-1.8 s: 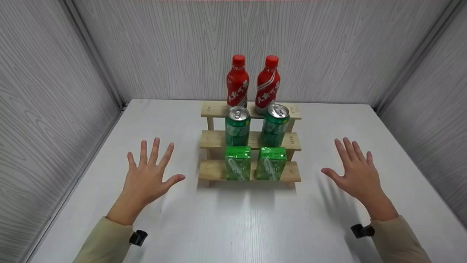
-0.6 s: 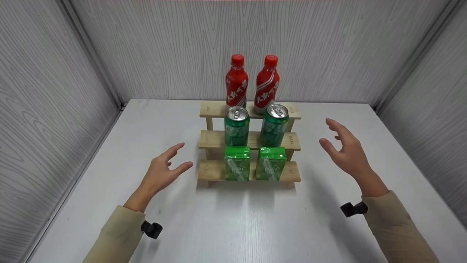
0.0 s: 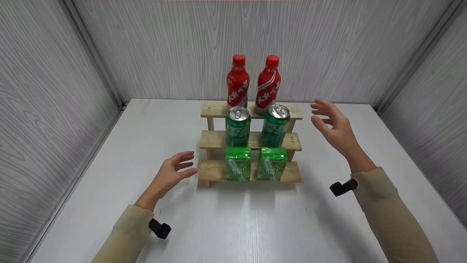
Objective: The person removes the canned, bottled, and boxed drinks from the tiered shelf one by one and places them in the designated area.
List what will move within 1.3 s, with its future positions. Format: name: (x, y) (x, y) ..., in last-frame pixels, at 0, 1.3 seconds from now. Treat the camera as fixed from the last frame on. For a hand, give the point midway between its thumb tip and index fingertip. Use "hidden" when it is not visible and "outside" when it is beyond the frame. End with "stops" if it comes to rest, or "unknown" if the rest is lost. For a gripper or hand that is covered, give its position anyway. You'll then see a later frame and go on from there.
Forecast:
left hand: (193, 157) (201, 164)
right hand: (310, 106) (277, 75)

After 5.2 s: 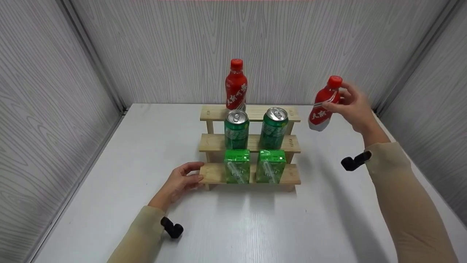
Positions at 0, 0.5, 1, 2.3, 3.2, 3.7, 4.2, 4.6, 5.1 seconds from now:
red plastic drink bottle: (325, 104) (321, 116) (321, 127) (319, 141) stops
right hand: (326, 89) (322, 100) (320, 113) (318, 128) (328, 128) (339, 120) (340, 111) (332, 106) (311, 101)

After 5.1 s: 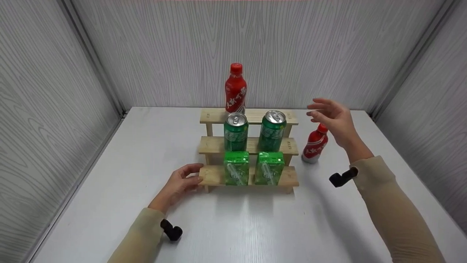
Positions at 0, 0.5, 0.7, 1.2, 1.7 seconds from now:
right hand: (309, 104) (290, 94) (283, 90) (268, 83) (254, 75)

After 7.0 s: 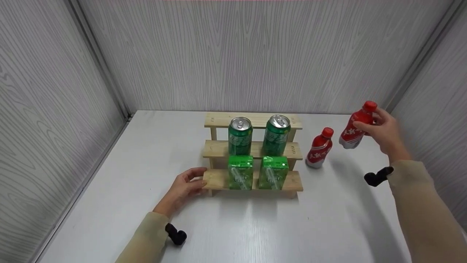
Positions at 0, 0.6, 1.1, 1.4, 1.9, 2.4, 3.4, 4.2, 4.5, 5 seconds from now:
red plastic drink bottle: (358, 126) (355, 141) (351, 149) stops
right hand: (359, 110) (356, 125) (353, 134) (351, 136) (352, 138) (358, 137) (360, 121) (315, 122) (299, 122) (285, 123)

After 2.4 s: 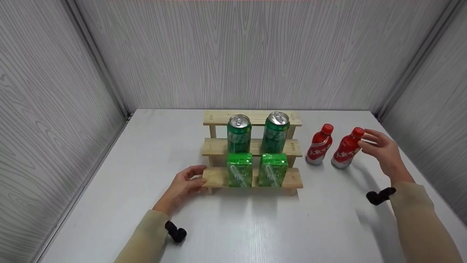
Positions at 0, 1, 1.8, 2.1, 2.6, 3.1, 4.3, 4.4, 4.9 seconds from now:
green Sprite can: (276, 133) (276, 133) (276, 133) (276, 133) (276, 133) (275, 133) (280, 135) (281, 135) (287, 135)
right hand: (358, 133) (359, 117) (314, 118) (299, 118) (284, 120) (277, 120) (281, 123) (281, 123) (288, 122)

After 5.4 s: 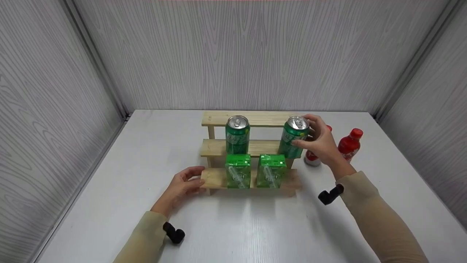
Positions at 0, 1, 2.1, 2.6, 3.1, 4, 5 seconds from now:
green Sprite can: (293, 137) (303, 139) (325, 157) (324, 165) (322, 170) stops
right hand: (294, 125) (305, 127) (325, 146) (325, 153) (323, 157) (327, 161) (339, 153)

